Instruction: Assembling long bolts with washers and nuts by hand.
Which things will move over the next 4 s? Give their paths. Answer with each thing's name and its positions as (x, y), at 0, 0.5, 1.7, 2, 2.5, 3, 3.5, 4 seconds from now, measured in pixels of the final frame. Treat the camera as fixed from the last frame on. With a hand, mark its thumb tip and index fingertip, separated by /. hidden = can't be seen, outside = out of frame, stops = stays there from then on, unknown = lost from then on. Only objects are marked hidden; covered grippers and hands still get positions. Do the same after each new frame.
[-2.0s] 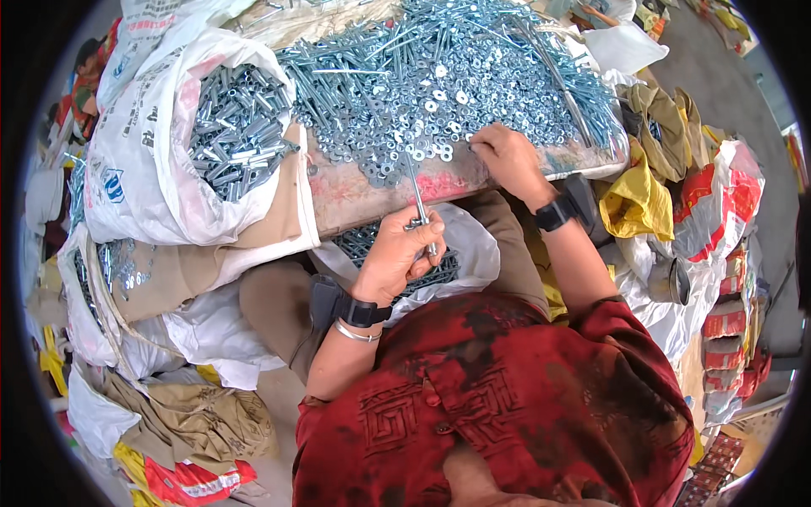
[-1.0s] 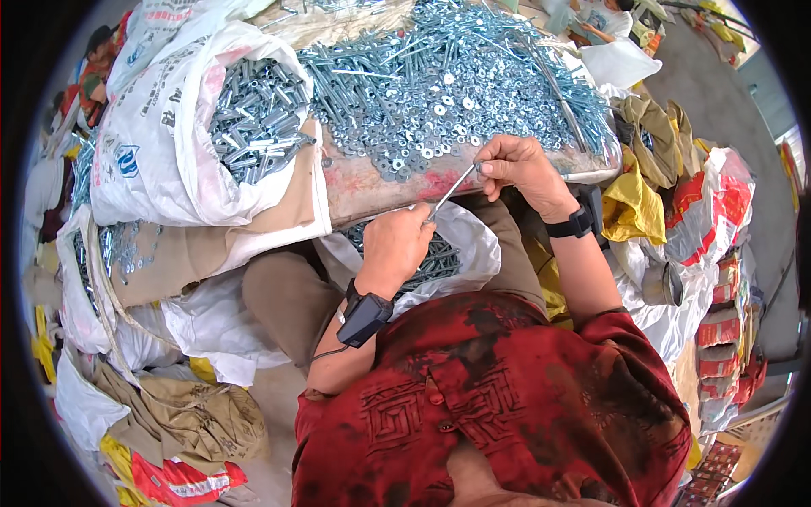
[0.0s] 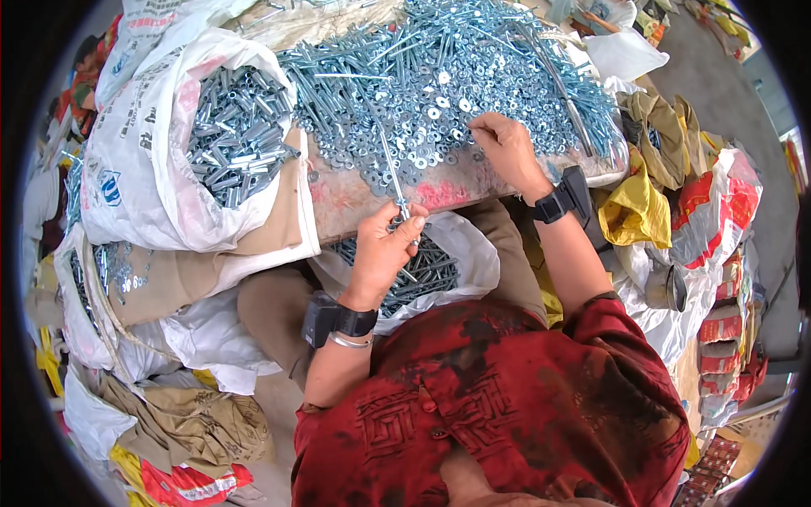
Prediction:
long steel bolt: (394, 175) (403, 187) (411, 190) (407, 192) (425, 198) (445, 200) (459, 204) (362, 184)
small steel nut: hidden hidden hidden hidden (487, 135) (465, 159) hidden hidden
left hand: (422, 218)/(424, 214) (425, 223)/(427, 220) (432, 231)/(433, 228) (428, 236)/(429, 230) (439, 240)/(441, 236) (442, 246)/(441, 238) (437, 241)/(426, 234) (386, 215)/(379, 217)
right hand: (478, 136)/(474, 130) (489, 144)/(489, 141) (533, 223)/(530, 229) (502, 157)/(500, 154) (487, 142)/(493, 138) (476, 163)/(474, 154) (450, 217)/(445, 211) (430, 212)/(399, 200)

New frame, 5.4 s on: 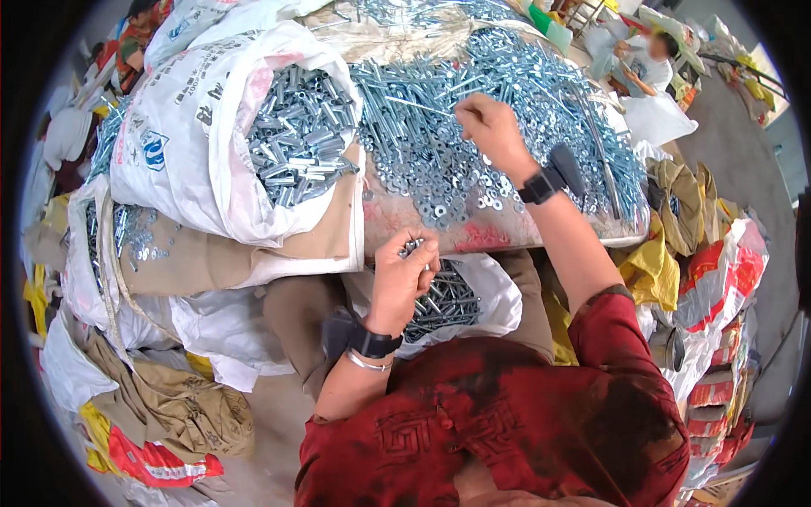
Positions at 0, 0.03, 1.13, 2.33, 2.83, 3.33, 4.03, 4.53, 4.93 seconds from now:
long steel bolt: (419, 106) (413, 106) (498, 184) (496, 188) (498, 192) (499, 189) (502, 183) stops
handful of metal sleeves: (411, 247) (409, 245) (411, 265) (107, 340) (288, 293) (222, 340) hidden hidden hidden
left hand: (427, 242)/(429, 243) (427, 238)/(429, 240) (404, 241)/(418, 250) (84, 325)/(91, 324) (295, 283)/(298, 279) (214, 319)/(215, 324) (312, 342)/(314, 342) (310, 341)/(312, 342) (309, 335)/(312, 337)
right hand: (454, 119)/(456, 120) (447, 109)/(447, 108) (490, 201)/(500, 203) (490, 205)/(496, 202) (490, 212)/(499, 210) (491, 207)/(499, 207) (496, 208)/(506, 212) (496, 211)/(506, 212) (489, 212)/(500, 212)

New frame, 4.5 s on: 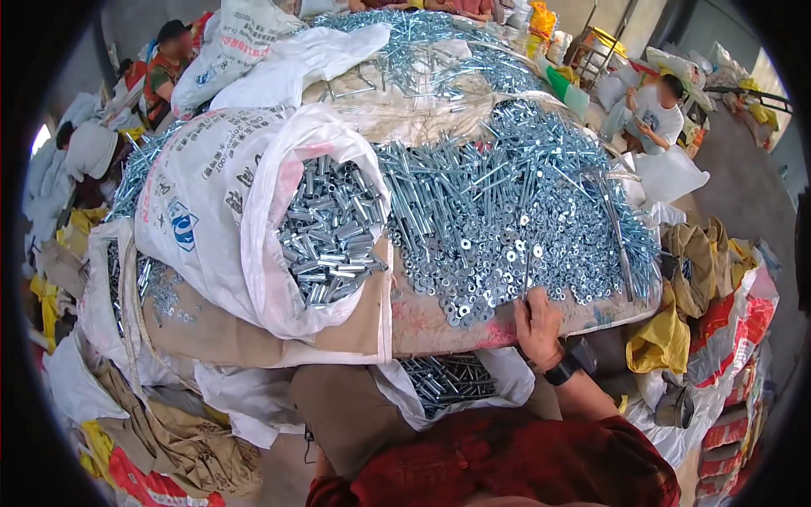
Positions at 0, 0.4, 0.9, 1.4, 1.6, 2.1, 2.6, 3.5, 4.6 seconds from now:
right hand: (518, 301)/(528, 303) (511, 302)/(522, 303) (513, 303)/(521, 303) (514, 302)/(524, 304) (515, 303)/(524, 303) (512, 299)/(523, 300) (514, 299)/(522, 300) (515, 299)/(523, 299) (512, 290)/(518, 288)

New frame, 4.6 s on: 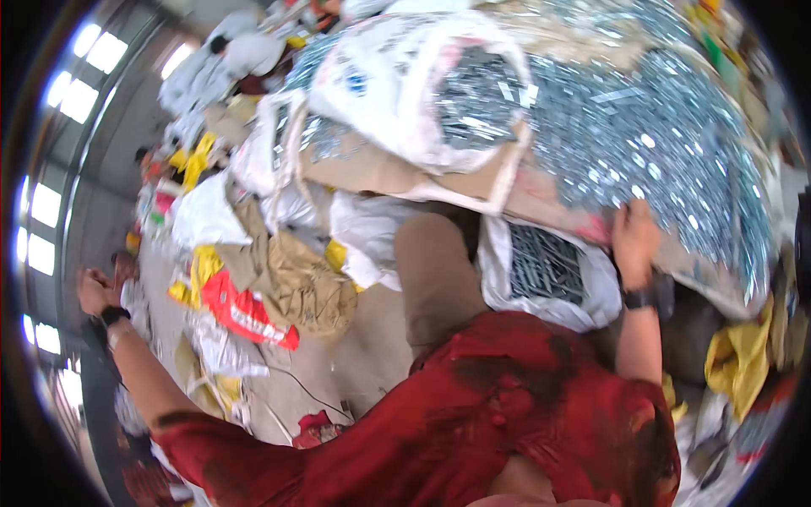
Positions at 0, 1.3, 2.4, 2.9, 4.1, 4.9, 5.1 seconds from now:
long steel bolt: hidden hidden hidden (578, 279) (575, 280) (527, 246) (538, 239)
handful of metal sleeves: hidden (485, 286) (506, 259) (526, 250) (531, 270) (528, 283) (534, 292)
left hand: (112, 240)/(109, 228) (496, 270)/(498, 270) (510, 256)/(520, 249) (531, 226)/(547, 217) (543, 249)/(558, 258) (542, 258)/(547, 264) (548, 269)/(548, 275)
right hand: (634, 212)/(641, 215) (628, 201)/(637, 205) (635, 226)/(640, 228) (591, 311)/(594, 310) (602, 305)/(599, 300) (581, 209)/(587, 196) (591, 188)/(598, 185)

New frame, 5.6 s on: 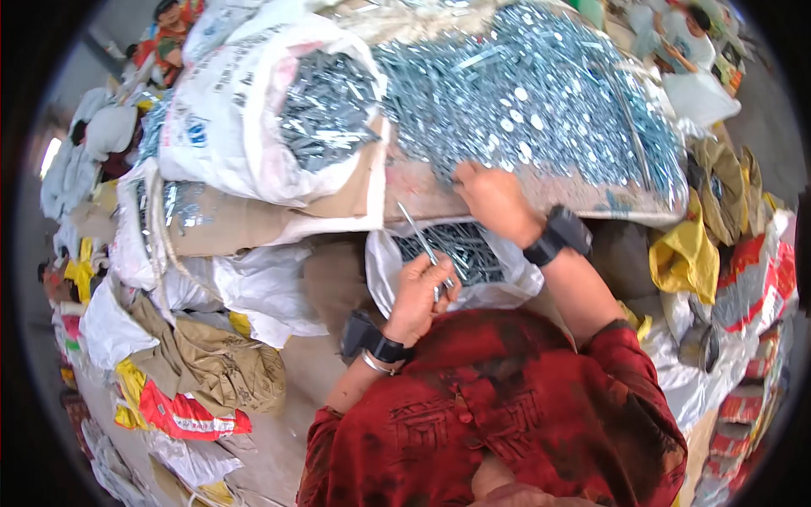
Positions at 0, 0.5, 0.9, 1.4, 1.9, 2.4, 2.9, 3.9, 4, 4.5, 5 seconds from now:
long steel bolt: (419, 236) (420, 239) (428, 232) (481, 242) (486, 261) (459, 225) (474, 245) (474, 246) (474, 249) (500, 250) (503, 260)
handful of metal sleeves: (441, 290) (443, 287) hidden hidden hidden hidden hidden hidden hidden (476, 283) hidden
flat steel washer: hidden hidden hidden (502, 215) (512, 251) (491, 260) (473, 268) (474, 265) (474, 264) hidden hidden
small steel nut: hidden hidden hidden hidden hidden hidden hidden hidden hidden (521, 219) (529, 241)
left hand: (447, 259)/(448, 265) (449, 257)/(451, 266) (453, 263)/(453, 270) (467, 274)/(457, 270) (463, 276)/(458, 268) (468, 271)/(471, 260) (485, 288)/(490, 282) (486, 286)/(490, 281) (486, 286)/(490, 281) (483, 290)/(489, 278) (478, 292)/(473, 285)
right hand: (462, 186)/(469, 178) (464, 191)/(465, 185) (501, 177)/(506, 170) (509, 210)/(512, 215) (516, 242)/(510, 246) (588, 174)/(584, 181) (578, 173)/(580, 172) (556, 160)/(556, 155) (554, 161)/(554, 155) (519, 224)/(523, 215) (528, 243)/(532, 233)

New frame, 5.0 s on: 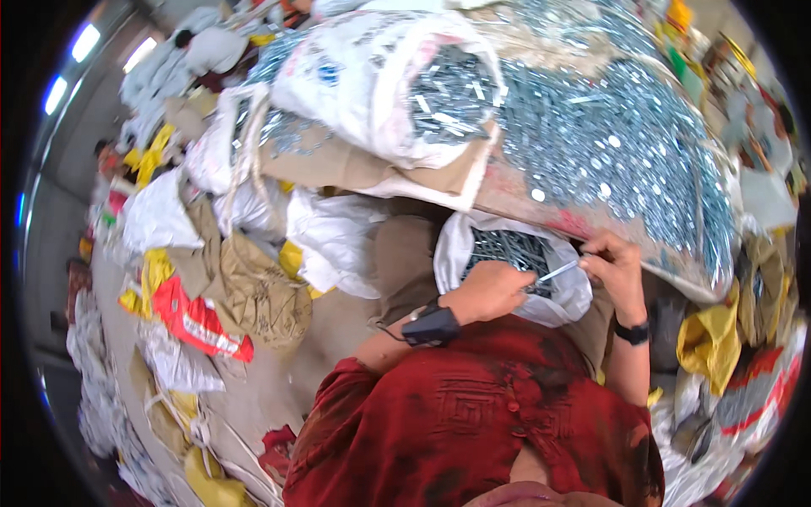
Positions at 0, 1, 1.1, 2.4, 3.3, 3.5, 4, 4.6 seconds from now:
long steel bolt: (555, 273) (520, 248) (520, 248) hidden hidden hidden hidden hidden
long steel bolt: hidden hidden hidden hidden (597, 159) (608, 225) (600, 273) (544, 253)
handful of metal sleeves: hidden hidden hidden (500, 270) (485, 262) (505, 243) (511, 267) (489, 253)
left hand: (524, 295)/(522, 288) (516, 263)/(510, 261) (504, 250)/(498, 250) (510, 279)/(512, 273) (486, 238)/(500, 250) (504, 218)/(519, 228) (514, 236)/(526, 246) (490, 224)/(502, 231)
right hand: (580, 262)/(586, 255) (547, 253)/(515, 239) (555, 250)/(517, 237) (533, 272)/(541, 268) (603, 169)/(607, 161) (620, 230)/(623, 223) (646, 280)/(629, 270) (576, 269)/(575, 264)

